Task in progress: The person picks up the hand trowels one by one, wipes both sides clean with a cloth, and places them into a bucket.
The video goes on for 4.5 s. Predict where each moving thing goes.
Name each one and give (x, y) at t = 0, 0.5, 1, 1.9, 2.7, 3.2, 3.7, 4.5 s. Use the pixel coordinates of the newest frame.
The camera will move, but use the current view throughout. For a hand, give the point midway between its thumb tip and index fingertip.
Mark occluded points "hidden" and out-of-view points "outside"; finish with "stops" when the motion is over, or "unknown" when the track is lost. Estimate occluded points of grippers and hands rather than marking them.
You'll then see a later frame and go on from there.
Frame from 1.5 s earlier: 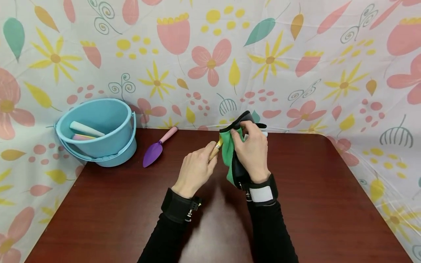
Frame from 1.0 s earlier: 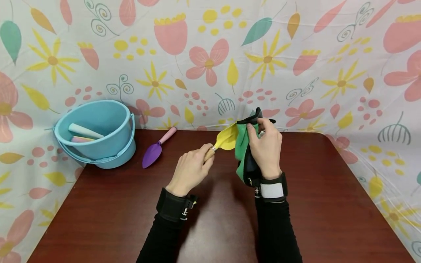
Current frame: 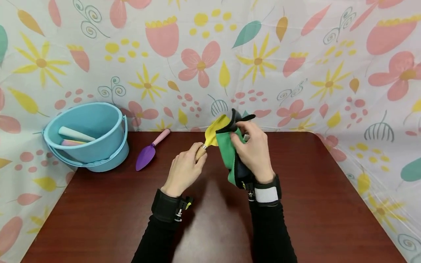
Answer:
yellow trowel with wooden handle: (209, 141) (201, 150) (206, 149) (213, 143) (196, 134) (206, 139) (215, 142) (211, 145)
green and dark gray cloth: (232, 149) (217, 152) (219, 152) (240, 148) (220, 149) (220, 152) (244, 149) (225, 150)
left hand: (212, 150) (210, 152) (212, 150) (214, 152) (200, 144) (209, 146) (214, 150) (215, 152)
right hand: (240, 130) (220, 137) (225, 131) (251, 122) (224, 132) (225, 134) (255, 125) (231, 129)

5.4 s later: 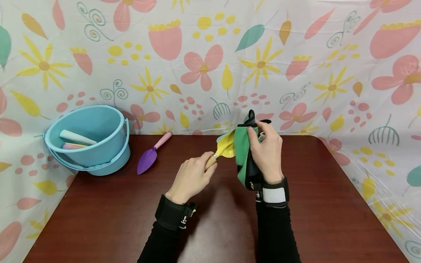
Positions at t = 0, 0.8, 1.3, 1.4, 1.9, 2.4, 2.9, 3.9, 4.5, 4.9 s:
yellow trowel with wooden handle: (220, 151) (213, 142) (215, 141) (216, 142) (224, 153) (228, 159) (221, 151) (223, 149) (228, 158) (224, 155)
green and dark gray cloth: (247, 150) (240, 149) (225, 157) (224, 157) (230, 158) (247, 152) (243, 155) (227, 160) (240, 156) (243, 151)
left hand: (222, 161) (218, 155) (220, 156) (220, 157) (221, 168) (224, 172) (222, 163) (224, 163) (226, 170) (222, 168)
right hand: (258, 125) (259, 121) (239, 125) (238, 125) (245, 125) (262, 120) (256, 123) (238, 127) (255, 126) (261, 121)

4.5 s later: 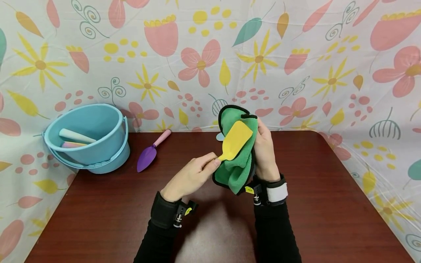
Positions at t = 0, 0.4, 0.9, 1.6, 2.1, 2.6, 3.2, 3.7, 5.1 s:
yellow trowel with wooden handle: (226, 154) (222, 152) (218, 148) (212, 145) (215, 147) (223, 156) (199, 152) (121, 124) (101, 137)
green and dark gray cloth: (238, 152) (241, 147) (244, 143) (227, 151) (220, 163) (228, 163) (251, 157) (283, 165) (296, 186)
left hand: (224, 167) (220, 165) (218, 160) (213, 158) (214, 159) (220, 168) (196, 163) (122, 136) (101, 141)
right hand: (253, 121) (259, 117) (267, 113) (249, 120) (231, 132) (242, 134) (267, 128) (293, 134) (295, 161)

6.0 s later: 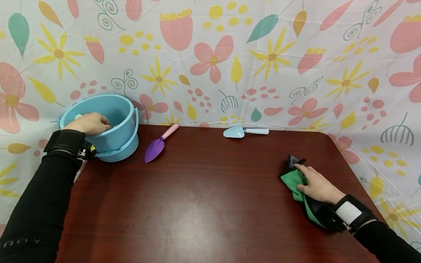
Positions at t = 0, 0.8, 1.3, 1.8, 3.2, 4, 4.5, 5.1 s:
green and dark gray cloth: (305, 193) (303, 192) (297, 182) (289, 177) (259, 162) (241, 145) (237, 132) (234, 126)
purple trowel with pink handle: (161, 140) (161, 140) (161, 140) (160, 143) (183, 132) (204, 127) (215, 128) (218, 128)
left hand: (116, 126) (152, 109) (176, 126) (174, 134) (179, 125) (202, 133) (215, 139) (219, 142)
right hand: (301, 176) (306, 176) (303, 168) (299, 166) (271, 151) (253, 135) (249, 124) (245, 119)

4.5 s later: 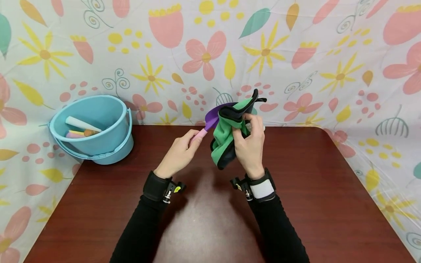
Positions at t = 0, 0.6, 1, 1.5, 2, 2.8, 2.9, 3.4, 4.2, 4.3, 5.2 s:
green and dark gray cloth: (231, 130) (229, 124) (226, 124) (220, 128) (229, 124) (268, 118) (270, 118) (250, 123) (212, 122) (212, 122) (254, 112)
purple trowel with pink handle: (209, 127) (211, 127) (211, 128) (209, 133) (214, 130) (214, 131) (215, 132) (213, 142) hidden hidden (215, 136)
left hand: (209, 138) (213, 141) (215, 141) (215, 140) (218, 141) (215, 143) (215, 143) (217, 150) (204, 144) (203, 144) (214, 146)
right hand: (243, 121) (239, 117) (231, 120) (228, 123) (239, 120) (279, 112) (281, 110) (265, 112) (216, 127) (216, 127) (260, 114)

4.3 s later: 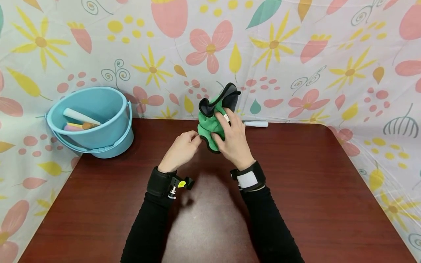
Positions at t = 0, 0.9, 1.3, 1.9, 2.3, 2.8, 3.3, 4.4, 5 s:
green and dark gray cloth: (216, 118) (260, 108) (251, 108) (222, 116) (232, 114) (265, 108) (279, 112) (241, 122) (274, 115)
purple trowel with pink handle: hidden (219, 133) (214, 129) (214, 131) (215, 132) (231, 132) (232, 128) (229, 133) (227, 131)
left hand: (207, 141) (218, 143) (215, 139) (213, 135) (222, 138) (231, 144) (232, 141) (226, 147) (223, 144)
right hand: (220, 123) (266, 110) (258, 110) (229, 121) (240, 118) (273, 111) (288, 105) (262, 117) (294, 118)

